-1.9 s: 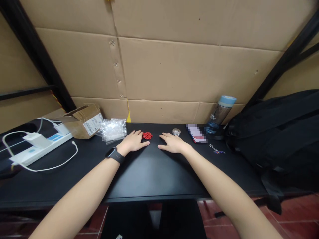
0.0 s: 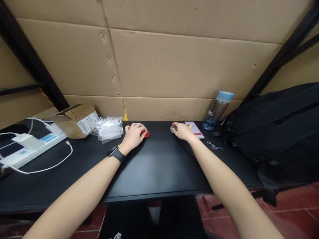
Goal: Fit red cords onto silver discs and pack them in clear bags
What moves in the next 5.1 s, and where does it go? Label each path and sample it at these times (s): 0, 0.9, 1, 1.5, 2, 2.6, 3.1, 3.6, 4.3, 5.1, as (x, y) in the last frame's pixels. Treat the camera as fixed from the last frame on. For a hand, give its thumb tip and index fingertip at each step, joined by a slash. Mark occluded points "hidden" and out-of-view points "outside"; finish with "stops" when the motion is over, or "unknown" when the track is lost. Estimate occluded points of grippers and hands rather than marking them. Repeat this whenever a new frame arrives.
silver disc: (173, 129) (158, 128) (155, 128) (151, 129) (152, 130) (154, 132) (161, 140) (170, 149) stops
silver disc: hidden hidden hidden hidden hidden hidden hidden hidden (174, 129) (164, 124)
red cord: hidden (148, 129) (150, 129) (150, 130) (151, 131) (156, 132) (160, 138) (170, 145) (170, 148) (170, 148)
left hand: (146, 132)/(146, 134) (149, 129)/(150, 130) (150, 130)/(151, 131) (150, 131)/(152, 131) (149, 132)/(151, 133) (149, 131)/(152, 128) (160, 143)/(161, 141) (143, 133)/(143, 131) (142, 135)/(140, 134) (148, 129)/(146, 126)
right hand: (174, 130)/(172, 126) (158, 134)/(158, 124) (156, 135)/(156, 124) (153, 137)/(154, 128) (151, 136)/(155, 132) (156, 134)/(157, 136) (161, 137)/(162, 139) (170, 144)/(172, 145) (175, 131)/(172, 128) (165, 130)/(163, 124)

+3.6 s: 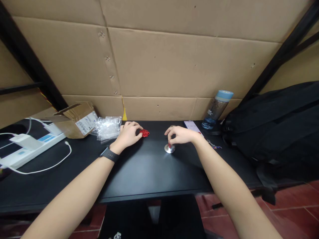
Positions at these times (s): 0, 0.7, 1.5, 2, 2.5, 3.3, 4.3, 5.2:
silver disc: hidden (173, 128) (163, 124) (152, 128) stops
left hand: (142, 133)/(143, 130) (141, 134)/(140, 134) (147, 128)/(145, 126) (151, 130)/(151, 130) (149, 130)/(151, 130) stops
right hand: (169, 143)/(171, 144) (174, 131)/(171, 127) (164, 129)/(163, 123) (153, 135)/(153, 125) (152, 135)/(153, 125) (151, 136)/(153, 127) (151, 135)/(155, 126) (154, 129)/(154, 133)

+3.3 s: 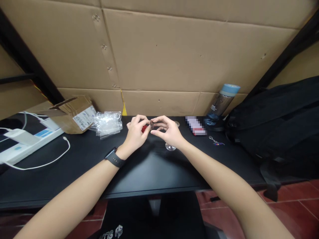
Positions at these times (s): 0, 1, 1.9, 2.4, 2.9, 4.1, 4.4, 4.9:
silver disc: (152, 125) (152, 123) (153, 125) (162, 137) (165, 138) stops
red cord: (149, 124) (150, 123) (153, 125) (162, 133) (165, 135) stops
small clear plastic bag: hidden hidden hidden hidden hidden (111, 127) (112, 126) (96, 109)
left hand: (149, 126)/(151, 126) (148, 124)/(150, 125) (150, 125)/(150, 127) (150, 132)/(157, 131) (145, 131)/(149, 128) (114, 135)/(114, 129) (111, 124)/(110, 124) (95, 107)/(95, 106)
right hand: (152, 132)/(155, 123) (152, 131)/(156, 121) (155, 125)/(155, 129) (162, 134)/(163, 135) (172, 128)/(169, 125) (176, 127)/(173, 124) stops

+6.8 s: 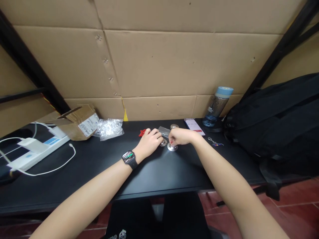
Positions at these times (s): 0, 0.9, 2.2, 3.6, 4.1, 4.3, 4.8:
silver disc: (172, 147) (155, 126) (175, 136) (165, 135) hidden hidden hidden
silver disc: (163, 143) (153, 126) (174, 135) (164, 135) hidden hidden hidden
red cord: (172, 143) (157, 126) (176, 136) (165, 135) hidden hidden hidden
red cord: (163, 140) (152, 127) hidden hidden hidden hidden hidden
small clear plastic bag: (164, 132) hidden (164, 133) (158, 134) (159, 134) (160, 137) (162, 136)
left hand: (162, 141)/(161, 142) (151, 127)/(152, 128) (165, 151)/(168, 144) (163, 151)/(169, 145) (161, 150)/(168, 146) (160, 146)/(164, 149) (158, 137)/(159, 137)
right hand: (174, 146)/(173, 146) (157, 127)/(157, 126) (178, 146)/(176, 140) (166, 137)/(166, 133) (162, 134)/(161, 131) (162, 135)/(161, 131) (168, 137)/(166, 133)

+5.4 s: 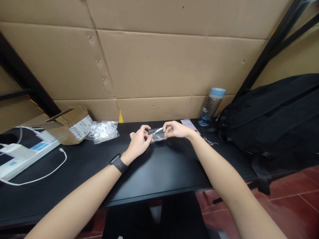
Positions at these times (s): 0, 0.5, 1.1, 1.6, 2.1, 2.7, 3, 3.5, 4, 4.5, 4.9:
silver disc: hidden hidden (158, 134) (151, 124) (135, 124) hidden hidden hidden hidden hidden hidden
silver disc: hidden hidden (158, 134) (150, 124) (134, 124) hidden hidden hidden hidden hidden hidden
red cord: hidden hidden (160, 133) (152, 124) hidden hidden hidden hidden hidden hidden hidden
red cord: hidden hidden hidden hidden hidden hidden hidden hidden hidden (139, 135) (142, 128)
small clear plastic bag: (158, 135) (158, 141) (157, 135) (150, 124) (132, 123) stops
left hand: (151, 135)/(151, 129) (159, 146)/(158, 142) (152, 135)/(153, 138) (142, 129)/(143, 125) (135, 130)/(135, 128) (140, 132)/(142, 131) (143, 137)/(143, 135) (139, 140)/(141, 133) (140, 137)/(140, 135) (140, 135)/(139, 136) (141, 129)/(141, 130)
right hand: (166, 138)/(164, 133) (166, 145)/(159, 140) (161, 132)/(159, 135) (152, 122)/(151, 123) (135, 122)/(137, 123) (155, 121)/(153, 119) (170, 129)/(168, 123) (170, 129)/(168, 125) (171, 127)/(169, 123) (172, 127)/(170, 123) (166, 128)/(165, 123)

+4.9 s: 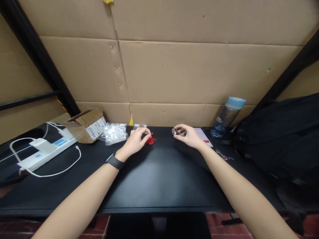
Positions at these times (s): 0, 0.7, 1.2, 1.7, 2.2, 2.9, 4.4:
silver disc: (175, 132) (160, 138) (159, 138) (160, 139) (168, 152) stops
silver disc: hidden hidden hidden hidden hidden (179, 136) (160, 138)
red cord: (152, 134) (157, 138) (157, 138) (160, 139) (168, 149) (167, 151) (167, 151)
red cord: hidden hidden hidden hidden hidden (149, 139) (157, 138)
left hand: (150, 135)/(150, 136) (158, 139)/(159, 140) (157, 139)/(158, 140) (157, 139)/(159, 139) (157, 155)/(171, 156) (149, 140)/(150, 139) (159, 139)/(159, 140)
right hand: (176, 136)/(175, 130) (161, 147)/(161, 136) (159, 148)/(161, 136) (164, 140)/(163, 143) (170, 147)/(171, 150) (180, 138)/(177, 134) (160, 146)/(160, 135)

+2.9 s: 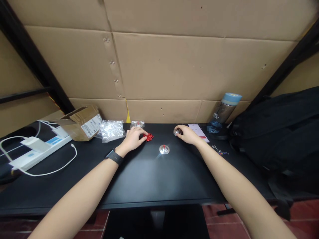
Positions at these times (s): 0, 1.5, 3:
silver disc: (177, 132) (158, 134) (158, 155)
red cord: (147, 136) (154, 135) (158, 151)
left hand: (147, 137)/(147, 136) (157, 135)/(157, 137) (160, 146)/(159, 148)
right hand: (177, 134)/(175, 130) (158, 142)/(158, 132) (165, 141)/(164, 142)

